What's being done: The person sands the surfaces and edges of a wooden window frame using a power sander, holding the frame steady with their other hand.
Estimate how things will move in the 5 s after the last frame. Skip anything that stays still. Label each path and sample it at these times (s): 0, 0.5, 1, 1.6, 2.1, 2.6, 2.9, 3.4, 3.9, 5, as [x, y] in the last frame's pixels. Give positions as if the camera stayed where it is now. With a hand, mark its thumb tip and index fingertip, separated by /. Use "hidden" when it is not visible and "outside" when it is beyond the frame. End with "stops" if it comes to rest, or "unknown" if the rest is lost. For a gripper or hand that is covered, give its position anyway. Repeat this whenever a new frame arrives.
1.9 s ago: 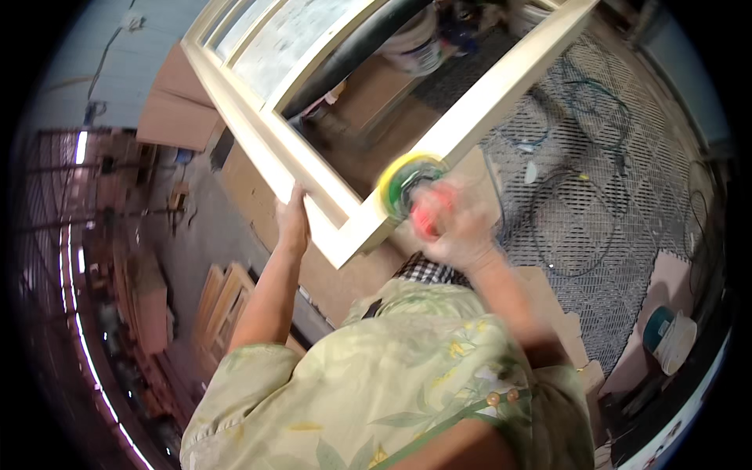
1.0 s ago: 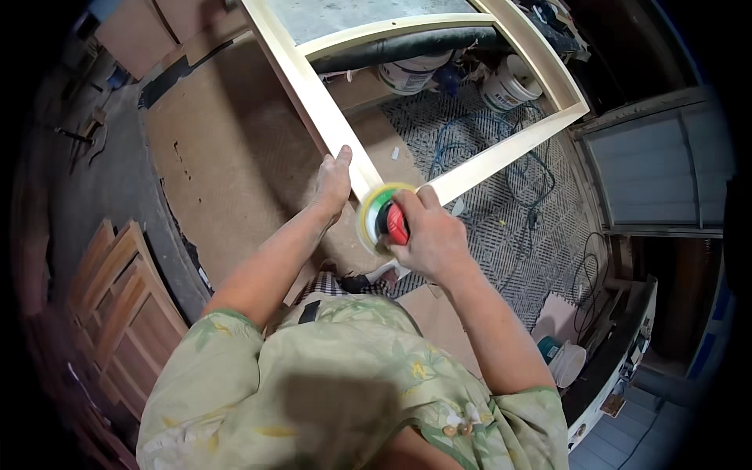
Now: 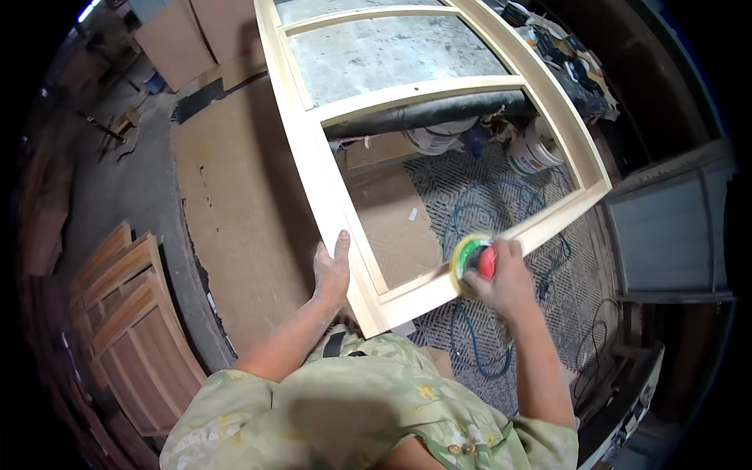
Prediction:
red air sander with yellow-green pad: [477, 264] [467, 227] [479, 212] [593, 162] [581, 155] [590, 152] [545, 166] [504, 187] [545, 212] [431, 237]
pale wooden window frame: [411, 90] [422, 71] [424, 66] [468, 66] [493, 69] [488, 66] [480, 65] [461, 71] [439, 72] [390, 70]
left hand: [342, 234]/[341, 237] [339, 199]/[340, 207] [344, 194]/[342, 202] [496, 233]/[484, 204] [517, 214]/[509, 186] [518, 214]/[511, 185] [518, 214]/[511, 185] [462, 243]/[450, 214] [383, 220]/[378, 209] [374, 200]/[369, 184]
right hand: [472, 278]/[495, 243] [463, 244]/[480, 211] [475, 231]/[491, 197] [591, 157]/[604, 150] [582, 155]/[575, 140] [591, 152]/[593, 136] [551, 176]/[546, 149] [515, 196]/[497, 162] [544, 208]/[559, 209] [428, 248]/[445, 219]

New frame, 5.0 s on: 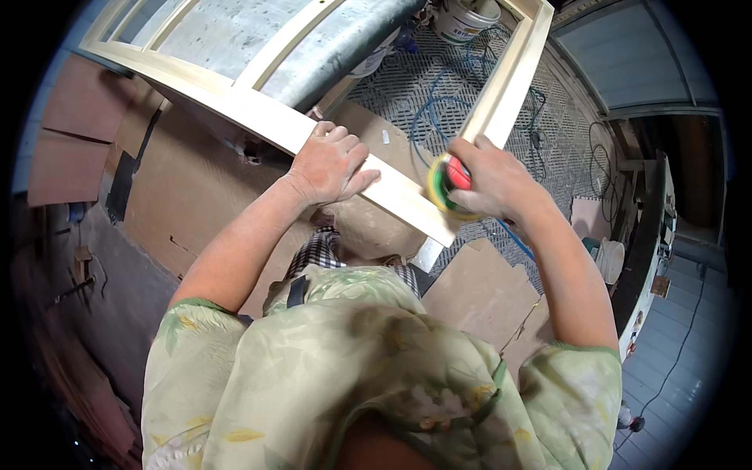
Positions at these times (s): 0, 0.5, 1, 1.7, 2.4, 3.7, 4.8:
red air sander with yellow-green pad: [454, 182] [420, 177] [180, 52] [330, 161] [455, 279] [185, 91] [143, 60]
pale wooden window frame: [300, 29] [267, 19] outside [296, 3] [347, 20] outside outside
left hand: [372, 173]/[355, 159] [212, 106]/[195, 59] [159, 81]/[138, 48] [194, 118]/[212, 73] [312, 148]/[330, 137] [171, 52]/[184, 53] [123, 69]/[135, 44]
right hand: [458, 196]/[456, 155] [412, 179]/[421, 152] [166, 50]/[185, 41] [314, 173]/[364, 149] [459, 278]/[464, 298] [179, 103]/[188, 93] [138, 63]/[154, 47]

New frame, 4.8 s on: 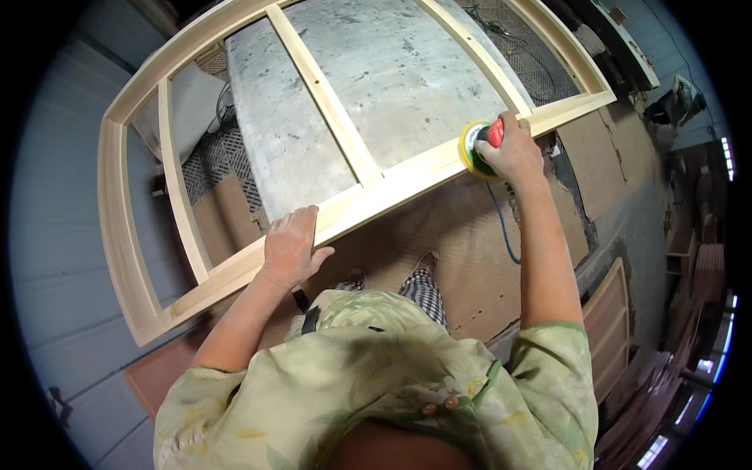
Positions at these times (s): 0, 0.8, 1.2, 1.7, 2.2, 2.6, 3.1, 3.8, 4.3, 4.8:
red air sander with yellow-green pad: [485, 145] [356, 195] [362, 183] [462, 119] [412, 158] [415, 134] [418, 162] [486, 137] [558, 103] [551, 95]
pale wooden window frame: [323, 94] [313, 97] [311, 96] [325, 88] [354, 68] [354, 68] [379, 70] [406, 55] [447, 43] [453, 41]
left hand: [329, 250]/[313, 210] [315, 247]/[305, 219] [316, 240]/[305, 224] [417, 192]/[390, 155] [420, 171]/[378, 136] [425, 125]/[408, 108] [427, 156]/[384, 141] [494, 131]/[464, 120] [566, 104]/[543, 87] [556, 94]/[538, 77]
right hand: [468, 158]/[487, 124] [368, 214]/[358, 171] [371, 204]/[369, 159] [463, 127]/[467, 91] [449, 144]/[431, 139] [527, 185]/[519, 179] [560, 100]/[556, 92] [588, 86]/[586, 89] stops

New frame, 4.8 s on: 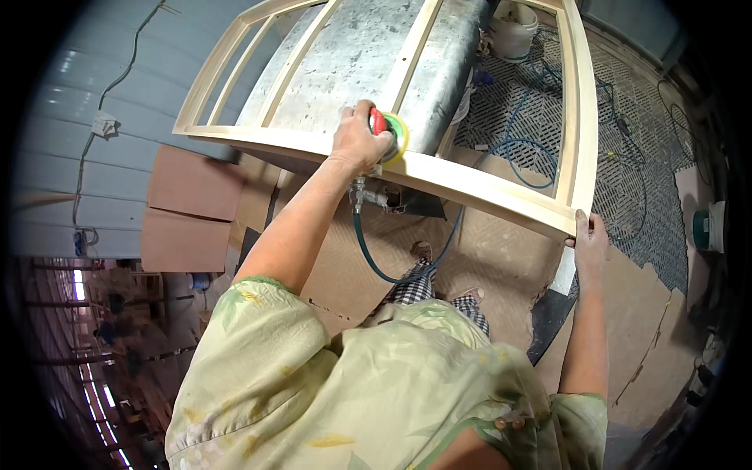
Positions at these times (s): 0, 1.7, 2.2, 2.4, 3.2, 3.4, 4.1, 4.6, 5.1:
red air sander with yellow-green pad: [384, 133] [498, 218] [487, 221] [530, 244] [432, 208] [518, 256] [415, 210] [406, 206] [393, 205]
pale wooden window frame: [364, 59] [409, 61] [410, 59] [407, 60] [398, 68] [410, 66] [401, 63] stops
left hand: [386, 133]/[371, 106] [495, 170]/[484, 176] [465, 199]/[497, 181] [454, 208]/[490, 189] [444, 194]/[475, 186] [429, 202]/[474, 191] [419, 198]/[460, 182] [446, 194]/[466, 187] [409, 179]/[438, 183]
right hand: [580, 212]/[578, 217] [493, 227]/[523, 218] [481, 216]/[510, 239] [521, 247]/[543, 268] [433, 214]/[467, 218] [504, 245]/[521, 268] [410, 215]/[439, 214] [400, 212]/[427, 211] [382, 202]/[410, 216]

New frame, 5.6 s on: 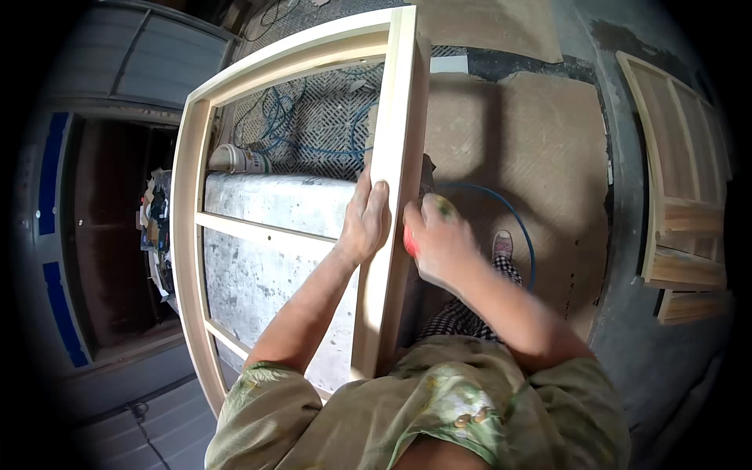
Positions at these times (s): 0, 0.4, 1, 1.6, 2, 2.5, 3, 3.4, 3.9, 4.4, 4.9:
red air sander with yellow-green pad: [417, 230] [436, 178] [406, 306] [404, 333] [407, 320] [399, 336] [396, 357] [415, 308] [411, 321] [417, 336] [424, 299]
pale wooden window frame: [273, 241] [277, 252] [273, 291] [272, 306] [280, 313] [276, 331] [281, 338] [284, 344] [262, 342] [271, 349] [280, 382]
left hand: [379, 188]/[383, 165] [375, 233]/[374, 206] [371, 261]/[357, 231] [369, 288]/[350, 258] [374, 284]/[355, 254] [371, 336]/[347, 301] [368, 347]/[345, 311] [373, 341]/[353, 306] [385, 345]/[362, 314] [383, 379]/[358, 351] [373, 395]/[349, 369]
right hand: [427, 240]/[412, 209] [428, 198]/[447, 168] [411, 312]/[405, 284] [410, 334]/[399, 309] [406, 329]/[415, 298] [403, 346]/[405, 320] [403, 362]/[391, 342] [408, 322]/[426, 301] [412, 335]/[414, 311] [408, 350]/[416, 324] [412, 312]/[433, 290]

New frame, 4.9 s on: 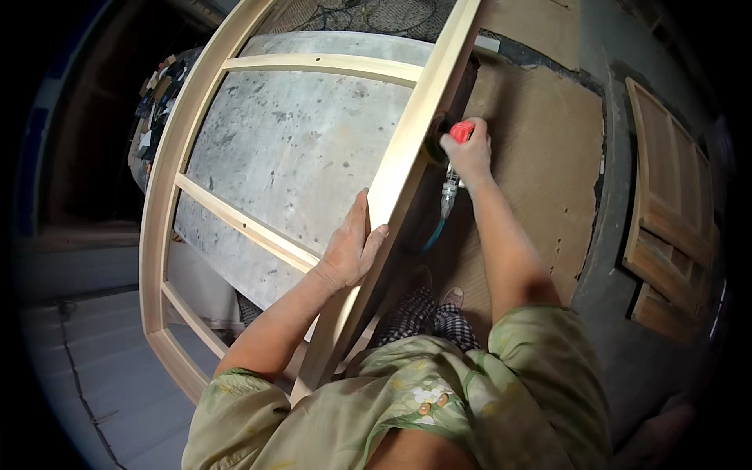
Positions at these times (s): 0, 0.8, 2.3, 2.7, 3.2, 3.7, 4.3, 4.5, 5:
red air sander with yellow-green pad: [454, 135] [382, 277] [368, 320] [375, 274] [381, 286] [356, 304] [341, 366] [356, 326] [341, 372]
pale wooden window frame: [264, 188] [258, 206] [245, 257] [240, 263] [252, 282] [247, 285] [239, 282] [242, 283] [237, 303]
left hand: [382, 230]/[357, 192] [368, 224]/[346, 189] [337, 282]/[338, 253] [340, 275]/[341, 248] [320, 324]/[319, 292] [325, 313]/[321, 282] [324, 307]/[317, 274] [333, 306]/[334, 280] [305, 424]/[287, 397]
right hand: [440, 145]/[462, 129] [389, 287]/[379, 257] [368, 320]/[382, 292] [380, 292]/[386, 259] [364, 301]/[391, 278] [365, 320]/[365, 292] [340, 373]/[351, 350] [364, 340]/[371, 316] [342, 378]/[352, 360]

